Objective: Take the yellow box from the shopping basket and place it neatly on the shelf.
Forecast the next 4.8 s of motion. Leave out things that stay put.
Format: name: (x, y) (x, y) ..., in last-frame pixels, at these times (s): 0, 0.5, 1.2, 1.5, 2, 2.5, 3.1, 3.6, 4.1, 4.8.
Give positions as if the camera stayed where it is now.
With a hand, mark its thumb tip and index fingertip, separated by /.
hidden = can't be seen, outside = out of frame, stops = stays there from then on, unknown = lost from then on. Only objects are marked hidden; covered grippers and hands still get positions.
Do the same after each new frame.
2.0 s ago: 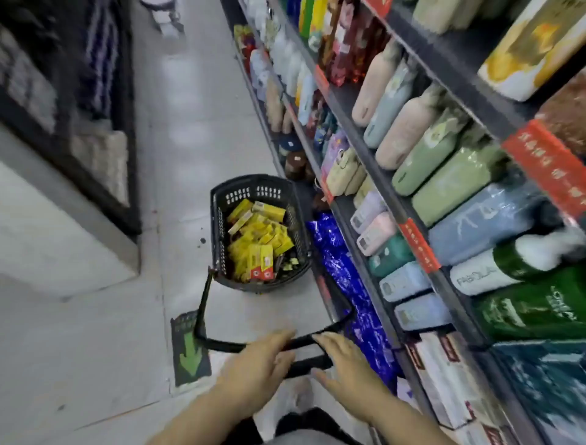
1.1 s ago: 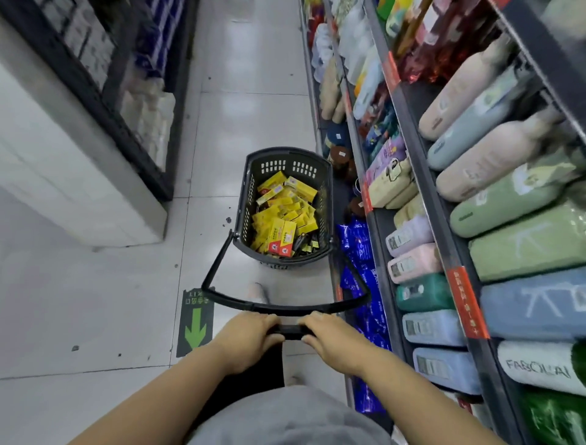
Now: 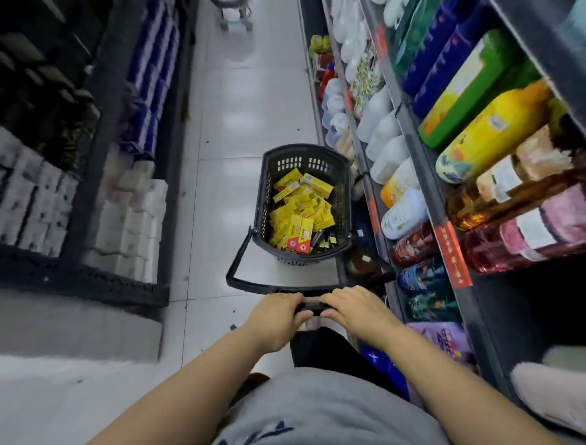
black shopping basket: (303, 204) (310, 113) (291, 10) outside outside outside outside outside outside outside
left hand: (310, 307)/(302, 307) (324, 191)/(313, 195) (299, 62)/(298, 68) (295, 28)/(295, 32) outside outside outside outside outside outside
right hand: (317, 307)/(317, 297) (330, 192)/(330, 193) (309, 65)/(312, 71) (305, 29)/(308, 37) outside outside outside outside outside outside

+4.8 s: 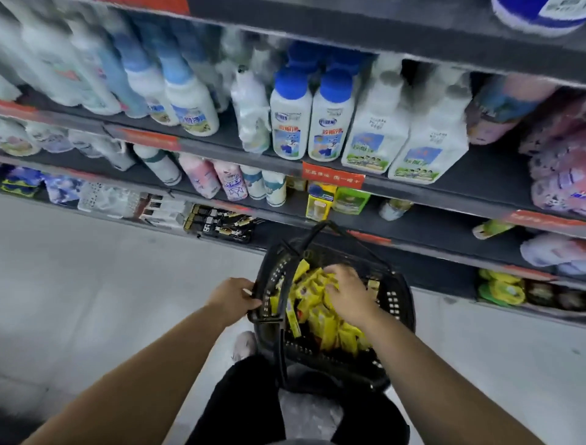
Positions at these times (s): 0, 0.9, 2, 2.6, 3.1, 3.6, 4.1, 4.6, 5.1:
black shopping basket: (331, 312) (341, 319) stops
yellow box with red end: hidden (371, 321) (371, 332) (351, 340) (326, 334) (331, 333) (328, 332) (321, 325) (285, 305)
yellow box with red end: hidden (387, 309) (387, 309) (387, 309) (382, 302) (341, 319) (331, 318) (329, 308) (295, 286)
yellow box with red end: hidden hidden (364, 344) (364, 344) (364, 344) (364, 344) (364, 342) (346, 321) (310, 297)
left hand: (258, 304)/(256, 296) (290, 296)/(293, 289) (334, 324)/(336, 323) (353, 331)/(356, 316) (329, 316)/(330, 314) (335, 317)/(337, 315) (333, 323)/(333, 315) (329, 315)/(331, 303) (294, 292)/(295, 279)
right hand: (327, 281)/(324, 269) (309, 293)/(308, 289) (375, 336)/(371, 314) (352, 316)/(351, 313) (379, 317)/(386, 302) (345, 317)/(340, 312) (366, 336)/(369, 319) (356, 301)/(356, 305) (314, 266)/(313, 271)

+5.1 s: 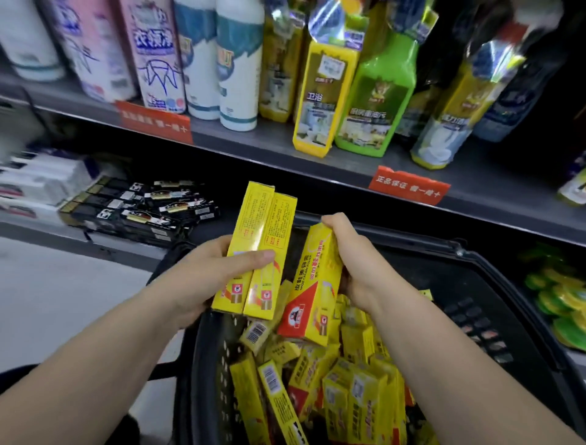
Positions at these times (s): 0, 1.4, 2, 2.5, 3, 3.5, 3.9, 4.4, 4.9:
yellow box with red end: (244, 246) (139, 209) (131, 210) (141, 207) (138, 198) (135, 206) (147, 204) (175, 198) (206, 214)
yellow box with red end: (271, 256) (166, 207) (150, 209) (157, 207) (182, 199) (193, 220) (172, 206) stops
yellow box with red end: (311, 283) (242, 219) (217, 248) (210, 244) (194, 232) stops
left hand: (271, 259)/(272, 247) (186, 219)/(181, 224) (166, 231)/(160, 230) (177, 230)/(173, 230) (182, 222)/(179, 224) (178, 225)/(171, 227) (186, 227)/(175, 227) (192, 225)/(174, 207) (187, 232)/(179, 220)
right hand: (317, 217)/(311, 238) (246, 201)/(271, 209) (231, 255)/(240, 246) (218, 253)/(229, 238) (211, 204)/(215, 190) (223, 238)/(233, 234) (196, 238)/(193, 196) (219, 221)/(222, 209) (240, 229)/(241, 219)

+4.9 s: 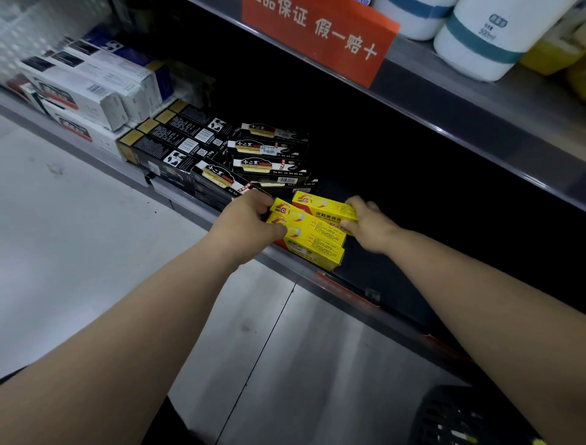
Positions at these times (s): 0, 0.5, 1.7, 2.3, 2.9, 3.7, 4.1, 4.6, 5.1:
yellow box with red end: (324, 208) (314, 209) (323, 213) (292, 203) stops
black box with white and gold label: (267, 167) (267, 167) (267, 167) (267, 167) (267, 167) (267, 167) (248, 165) (247, 162) (243, 165)
left hand: (285, 223)/(274, 197) (287, 226)/(276, 200) (302, 250)/(288, 230) (283, 215)/(279, 198) (270, 207)/(256, 188) (272, 211)/(264, 194) (272, 209)/(264, 195) (274, 211)/(268, 197) (262, 207)/(258, 192)
right hand: (341, 220)/(343, 204) (323, 226)/(323, 210) (325, 237)/(326, 209) (301, 180)/(316, 166) (310, 203)/(296, 180) (281, 193)/(292, 183) (289, 195)/(292, 192) (287, 188)/(292, 194) (293, 188)/(286, 193)

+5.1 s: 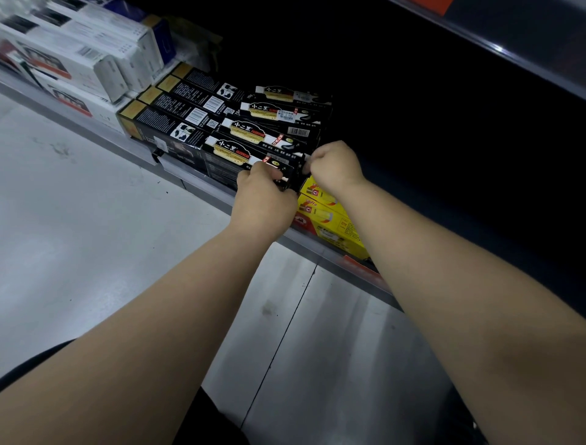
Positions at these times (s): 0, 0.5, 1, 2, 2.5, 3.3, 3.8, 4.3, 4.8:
yellow box with red end: (331, 182) (331, 182) (331, 182) (337, 186) (351, 190) stops
yellow box with red end: (323, 198) (323, 198) (323, 198) (335, 204) (345, 205) stops
left hand: (284, 185)/(278, 168) (281, 184)/(275, 165) (286, 185)/(277, 157) (306, 199)/(310, 184) (397, 233)/(398, 215) outside outside outside outside
right hand: (315, 162)/(307, 167) (304, 112)/(334, 85) (308, 111)/(327, 86) (328, 244)/(342, 171) (392, 271)/(394, 219) outside outside outside outside

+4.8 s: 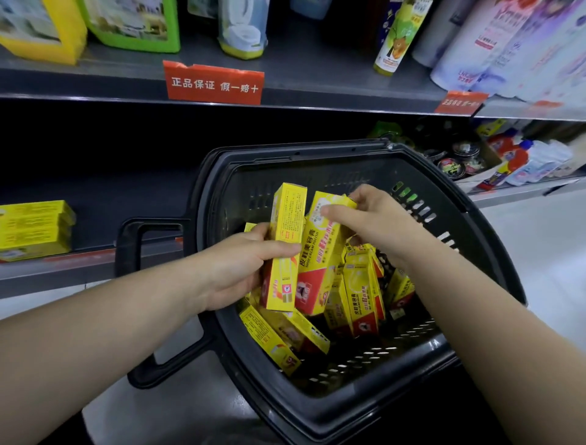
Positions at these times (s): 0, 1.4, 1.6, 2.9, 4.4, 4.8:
yellow box with red end: (285, 246) (274, 253) (277, 256) (29, 206) outside outside
yellow box with red end: (320, 253) (303, 254) (306, 253) (114, 210) outside outside
yellow box with red end: (362, 294) (340, 251) (334, 258) (192, 204) (14, 199) outside
left hand: (302, 247)/(303, 225) (304, 253)/(302, 249) (308, 250)/(307, 247) (122, 195)/(125, 215) outside outside
right hand: (318, 206)/(337, 209) (355, 202)/(353, 218) (325, 197)/(333, 207) (193, 124)/(215, 170) (37, 204)/(29, 184) outside

